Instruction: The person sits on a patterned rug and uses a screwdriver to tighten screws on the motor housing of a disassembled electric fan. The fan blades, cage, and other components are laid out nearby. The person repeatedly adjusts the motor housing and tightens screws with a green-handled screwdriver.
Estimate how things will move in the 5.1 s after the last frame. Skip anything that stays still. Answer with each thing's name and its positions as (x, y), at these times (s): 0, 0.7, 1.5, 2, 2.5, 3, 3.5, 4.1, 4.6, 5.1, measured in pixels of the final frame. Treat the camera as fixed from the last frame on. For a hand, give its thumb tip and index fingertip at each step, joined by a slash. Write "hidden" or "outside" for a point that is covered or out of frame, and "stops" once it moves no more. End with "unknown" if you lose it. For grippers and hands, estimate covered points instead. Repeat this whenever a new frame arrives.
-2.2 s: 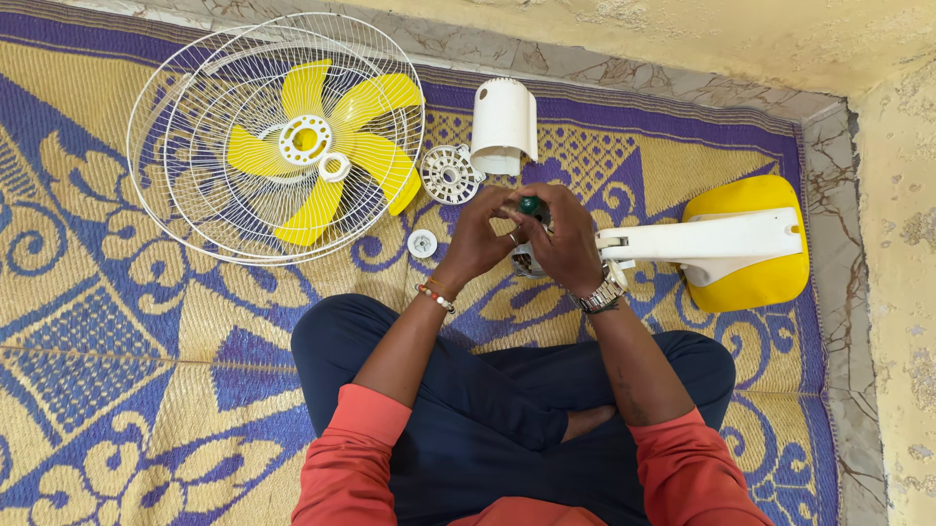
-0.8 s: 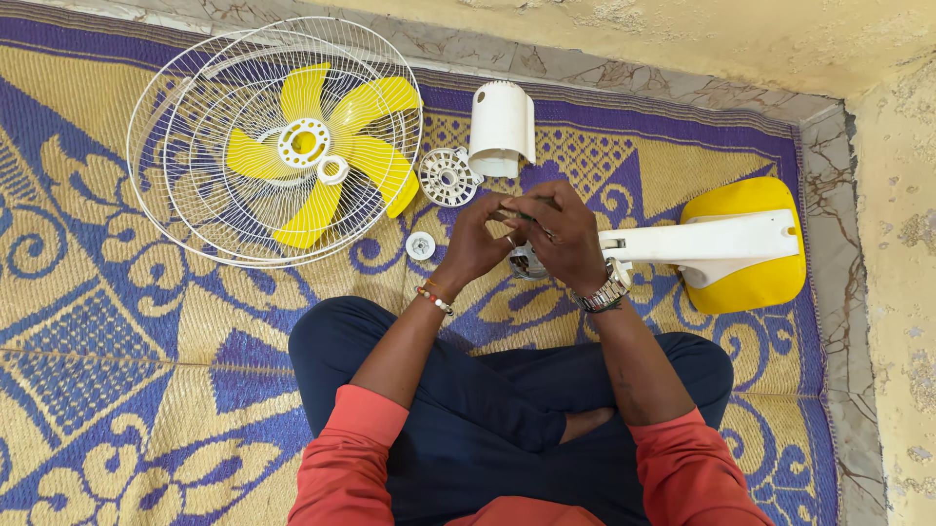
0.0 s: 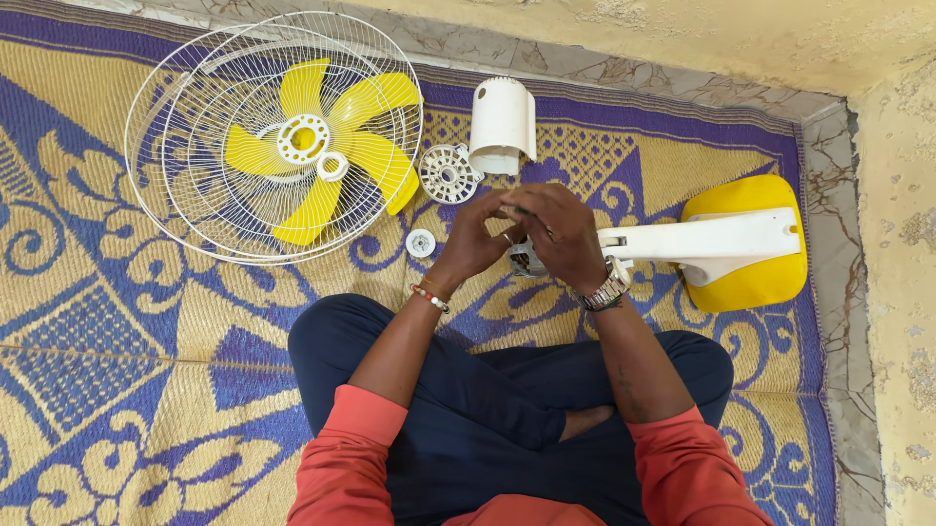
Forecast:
green-handled screwdriver: (522, 213) (585, 215) (563, 276) (552, 275) stops
left hand: (523, 231)/(522, 208) (506, 236)/(517, 223) (507, 237)/(514, 229) (508, 238)/(516, 221) (516, 234)/(512, 227) (513, 230)/(513, 224) (515, 232)/(507, 232) (516, 234)/(510, 232) (510, 234)/(515, 222) (512, 232)/(514, 230)
right hand: (515, 213)/(509, 195) (579, 219)/(595, 180) (549, 281)/(558, 265) (539, 277)/(544, 259) stops

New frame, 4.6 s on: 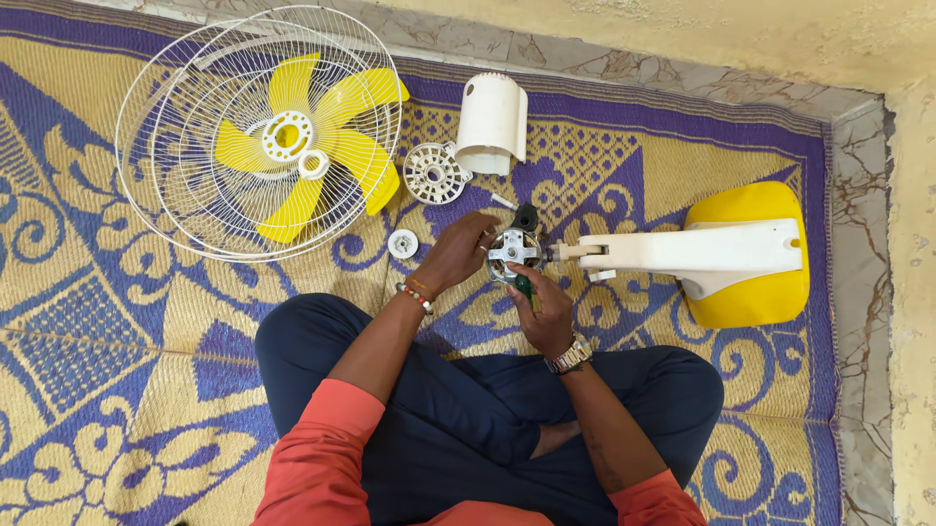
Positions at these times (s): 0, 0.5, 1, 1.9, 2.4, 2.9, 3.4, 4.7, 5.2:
green-handled screwdriver: (524, 285) (522, 285) (523, 285) (524, 284) (526, 286) (527, 287) (528, 288) (579, 225) (547, 211)
left hand: (489, 238)/(495, 226) (491, 237)/(493, 235) (496, 237)/(483, 238) (462, 227)/(461, 226) (451, 259)/(454, 260) (449, 263)/(450, 263) (480, 236)/(485, 245) (499, 237)/(508, 264) (500, 236)/(504, 270)
right hand: (511, 286)/(515, 267) (510, 287)/(514, 267) (511, 285)/(513, 266) (512, 286)/(515, 267) (514, 286)/(518, 267) (516, 288)/(520, 269) (514, 289)/(518, 269) (573, 215)/(601, 196) (532, 204)/(562, 182)

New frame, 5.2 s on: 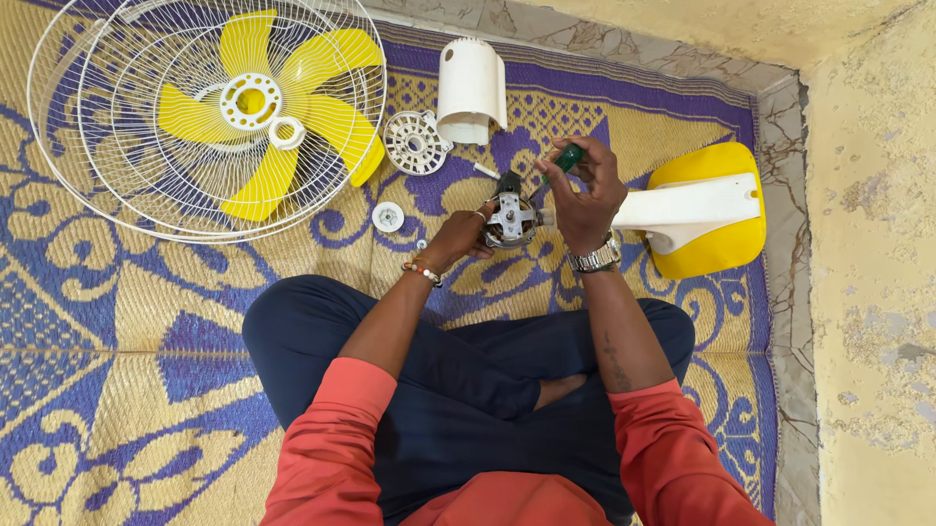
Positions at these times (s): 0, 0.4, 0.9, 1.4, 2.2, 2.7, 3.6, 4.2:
green-handled screwdriver: (557, 168) (555, 169) (543, 170) (545, 170) (540, 171) (537, 167) (553, 173) (564, 173)
right hand: (541, 162)/(573, 138) (537, 162)/(569, 138) (519, 171)/(554, 147) (523, 170)/(558, 149) (516, 172)/(549, 149) (531, 164)/(541, 137) (552, 160)/(561, 141) (577, 164)/(580, 149)

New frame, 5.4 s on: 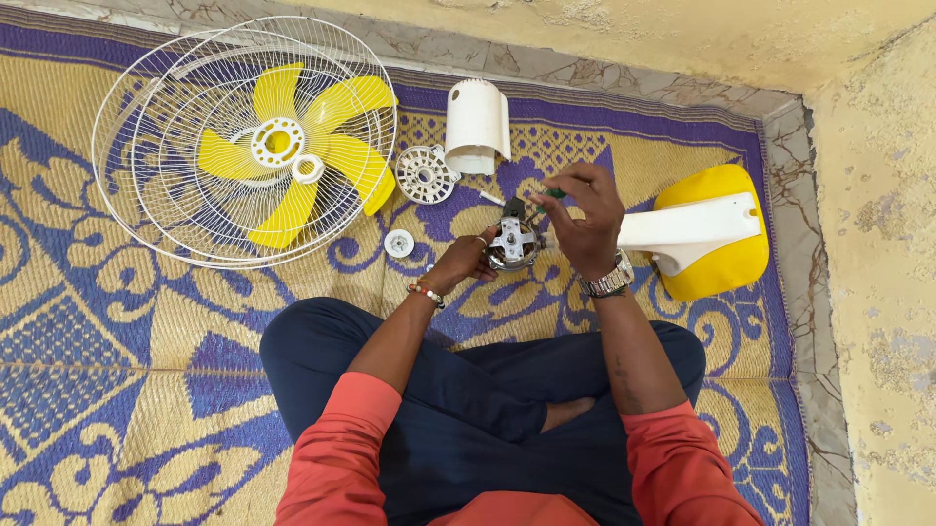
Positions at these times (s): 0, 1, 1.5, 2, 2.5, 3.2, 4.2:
right hand: (536, 195)/(547, 178) (550, 186)/(555, 169) (554, 186)/(557, 160) (553, 184)/(552, 164) (546, 189)/(549, 167) (534, 198)/(547, 174) (550, 187)/(551, 162)

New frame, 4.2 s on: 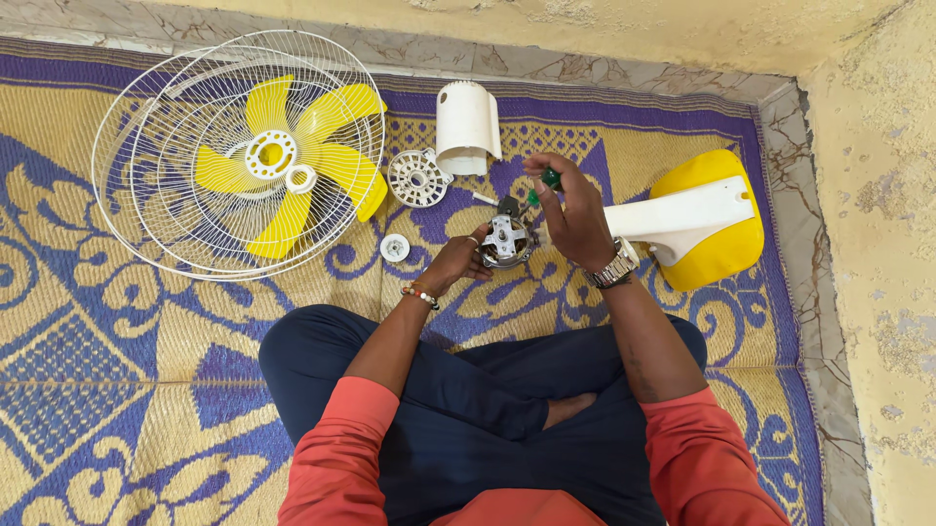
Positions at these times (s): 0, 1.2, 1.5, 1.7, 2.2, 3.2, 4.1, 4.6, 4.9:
green-handled screwdriver: (538, 193) (530, 198) (533, 199) (529, 203) (531, 203) (522, 204) (527, 198) (528, 201) (535, 198)
right hand: (537, 183)/(536, 158) (517, 205)/(531, 178) (535, 191)/(536, 173) (529, 198)/(525, 178) (503, 222)/(512, 198) (520, 203)/(515, 187) (521, 203)/(525, 182) (520, 206)/(525, 182) (530, 196)/(538, 174)

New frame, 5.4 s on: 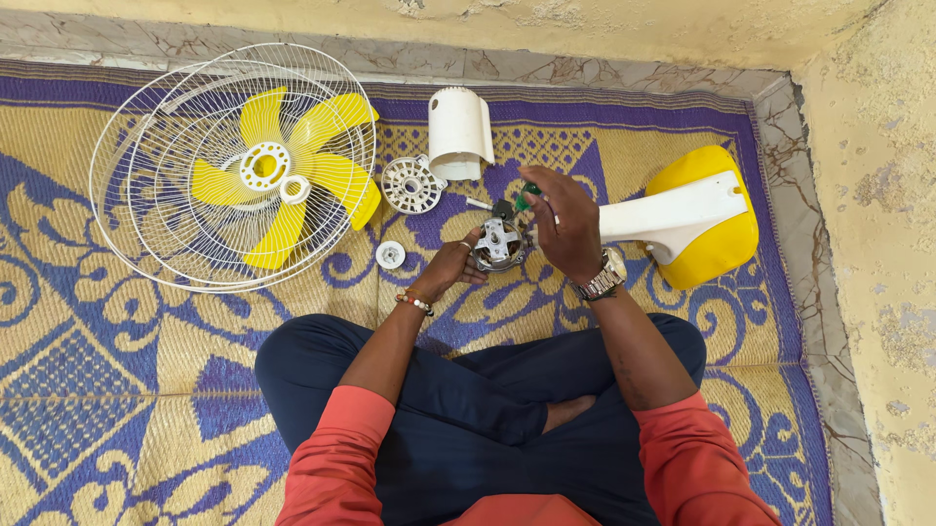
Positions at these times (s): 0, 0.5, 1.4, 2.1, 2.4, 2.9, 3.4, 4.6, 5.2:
green-handled screwdriver: (524, 200) (519, 202) (518, 218) (525, 203) (528, 206) (526, 204) (529, 206) (588, 219) (528, 283)
right hand: (526, 193)/(525, 172) (520, 215)/(505, 194) (499, 226)/(495, 204) (530, 198)/(529, 176) (522, 201)/(528, 179) (524, 199)/(530, 178) (521, 205)/(530, 186) (581, 218)/(593, 188) (523, 278)/(515, 249)

